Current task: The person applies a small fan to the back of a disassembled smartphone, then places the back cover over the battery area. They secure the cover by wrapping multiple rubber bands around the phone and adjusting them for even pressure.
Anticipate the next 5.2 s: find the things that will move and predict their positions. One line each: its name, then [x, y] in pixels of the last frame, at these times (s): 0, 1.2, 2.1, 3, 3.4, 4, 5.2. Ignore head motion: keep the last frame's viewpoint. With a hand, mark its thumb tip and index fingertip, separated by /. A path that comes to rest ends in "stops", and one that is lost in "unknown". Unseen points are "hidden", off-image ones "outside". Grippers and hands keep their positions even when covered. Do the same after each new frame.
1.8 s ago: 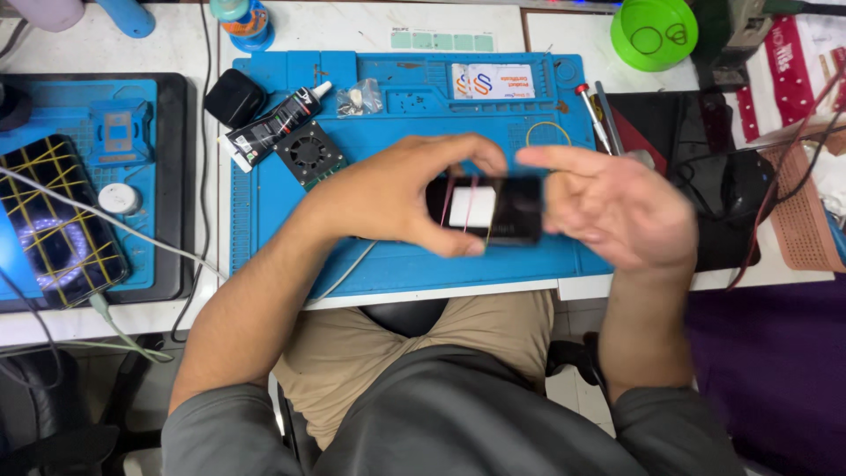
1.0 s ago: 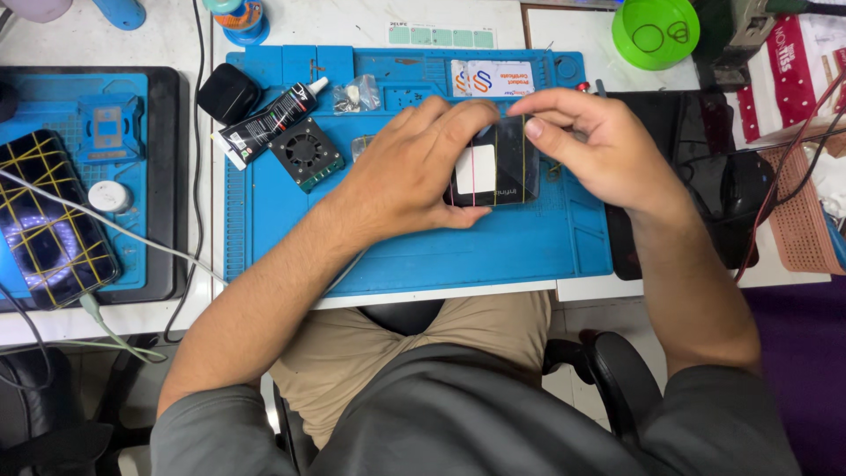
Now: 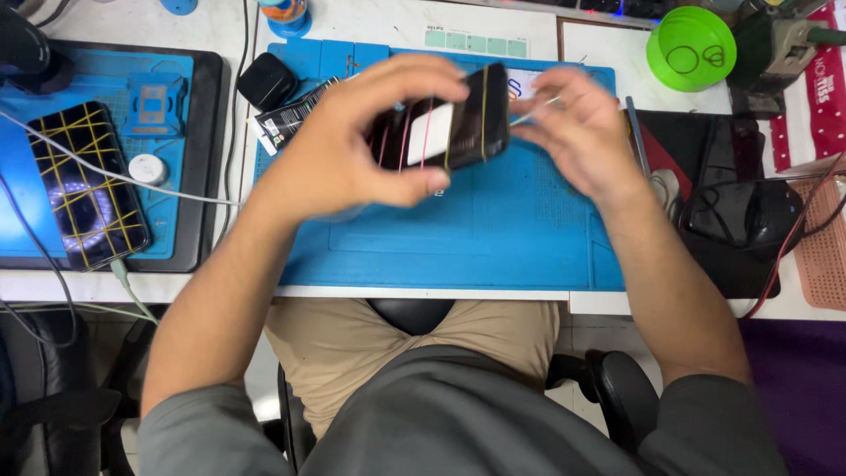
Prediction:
black smartphone with white sticker: [423, 132] [398, 165] [462, 133] [490, 211] [487, 220] [446, 110] [460, 151]
white charging cable: [225, 202] [255, 142] [403, 239] [326, 207] [328, 213] [307, 183] [335, 183]
yellow rubber band: [484, 114] [469, 186] [477, 209] [467, 282] [463, 292] [493, 192] [474, 228]
yellow rubber band: [579, 148] [579, 148] [579, 148] [562, 151] [534, 153] [467, 129] [472, 165]
left hand: [436, 187]/[449, 104] [410, 221]/[471, 150] [457, 80]/[450, 59] [511, 159]/[533, 121] [506, 165]/[529, 131] [411, 38]/[415, 0] [465, 87]/[462, 58]
right hand: [541, 108]/[538, 87] [485, 190]/[482, 145] [494, 213]/[486, 183] [578, 148]/[577, 102] [556, 157]/[546, 115] [517, 212]/[539, 174] [676, 52]/[683, 44]

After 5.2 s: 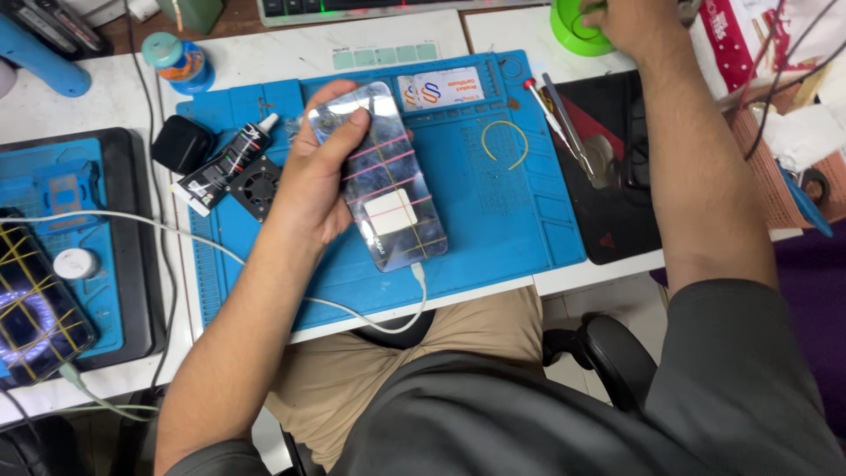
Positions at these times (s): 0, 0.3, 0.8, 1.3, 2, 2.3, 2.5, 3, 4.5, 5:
black smartphone with white sticker: [378, 176] [394, 195] [400, 202] [418, 229] [322, 129] [331, 130] [334, 136] [331, 137] [454, 62] [264, 166]
white charging cable: [231, 254] [231, 265] [222, 265] [225, 270] [206, 238] [211, 235] [210, 238] [208, 239] [202, 139] [123, 212]
yellow rubber band: [411, 247] [415, 269] [408, 278] [412, 305] [398, 190] [399, 198] [401, 206] [397, 209] hidden hidden
yellow rubber band: [395, 185] [407, 198] [410, 204] [423, 229] hidden hidden hidden hidden hidden hidden
yellow rubber band: hidden hidden hidden [437, 142] [359, 145] [366, 142] [363, 150] [344, 149] hidden hidden
left hand: [362, 113]/[355, 84] [387, 136]/[381, 101] [400, 148]/[398, 111] [418, 168]/[441, 130] [247, 73]/[252, 34] [260, 83]/[250, 34] [267, 87]/[261, 30] [277, 88]/[264, 28] [365, 219]/[338, 189] [217, 135]/[181, 103]
right hand: [579, 22]/[584, 13] [583, 13]/[587, 10] outside [460, 142]/[442, 110] [434, 194]/[432, 146] [432, 193]/[426, 151] [435, 204]/[423, 159] [435, 208]/[425, 164] [567, 82]/[554, 53] [501, 114]/[494, 103]

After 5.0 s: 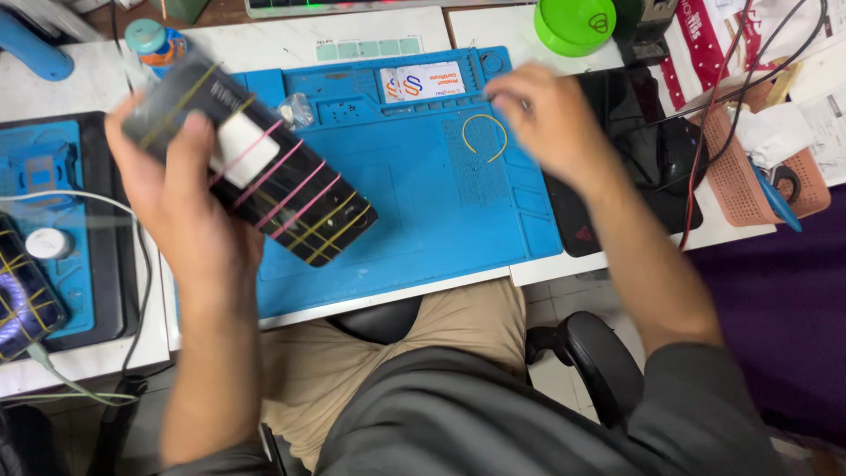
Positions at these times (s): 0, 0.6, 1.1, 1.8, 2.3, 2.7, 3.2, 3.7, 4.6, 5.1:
black smartphone with white sticker: [251, 159] [373, 175] [394, 177] [394, 177] [394, 177] [402, 194] [401, 204] [334, 139] [344, 154] [358, 169]
white charging cable: [112, 202] [194, 60] [155, 100] [155, 100] [155, 100] [177, 102] [179, 110] [130, 122] [173, 109] [173, 97]
yellow rubber band: hidden hidden [407, 131] [415, 137] [429, 128] [436, 108] [426, 132] [410, 202] hidden hidden
left hand: [202, 126]/[167, 94] [365, 129]/[342, 89] [406, 146]/[404, 133] [404, 153]/[404, 150] [405, 153]/[402, 150] [405, 150]/[385, 94] [396, 147]/[381, 83] [277, 96]/[232, 65] [316, 96]/[315, 86] [362, 114]/[353, 90]
right hand: [491, 112]/[485, 102] [546, 61]/[544, 33] [416, 124]/[415, 97] [441, 126]/[431, 124] [485, 95]/[474, 70] [458, 119]/[444, 75] [456, 135]/[439, 91] [436, 221]/[440, 183] [538, 144]/[536, 128] [540, 66]/[539, 63]

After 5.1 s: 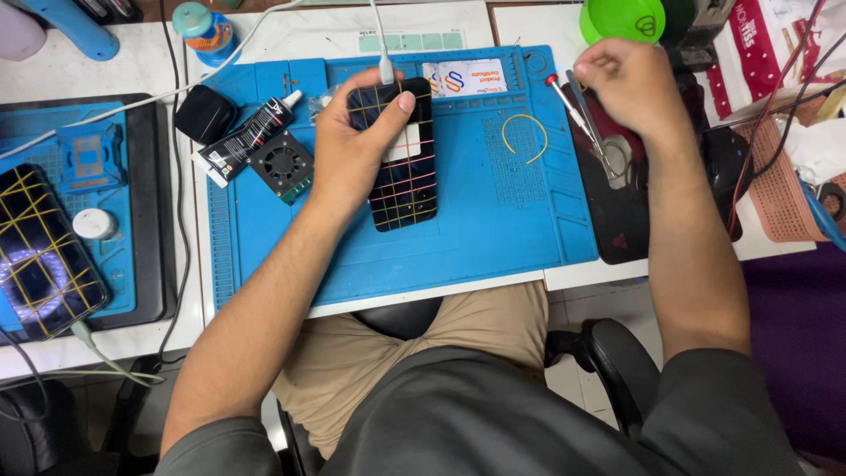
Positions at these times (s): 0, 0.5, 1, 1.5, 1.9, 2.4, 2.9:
black smartphone with white sticker: [394, 155] [404, 153] [400, 151] [398, 154] [398, 156] [396, 160] [346, 105]
white charging cable: [218, 70] [216, 76] [234, 63] [221, 71] [211, 76] [189, 91] [138, 101]
yellow rubber band: hidden [557, 76] [568, 80] [534, 90] [511, 97] [421, 83] [406, 108]
left hand: [407, 99]/[398, 76] [416, 98]/[407, 76] [409, 98]/[399, 76] [409, 101]/[406, 86] [411, 108]/[410, 83] [406, 109]/[409, 76] [297, 41]/[302, 30]
right hand: [577, 65]/[575, 63] [566, 62]/[565, 33] [568, 65]/[575, 50] [534, 70]/[537, 57] [503, 67]/[514, 40] [412, 58]/[431, 27] [450, 163]/[463, 122]

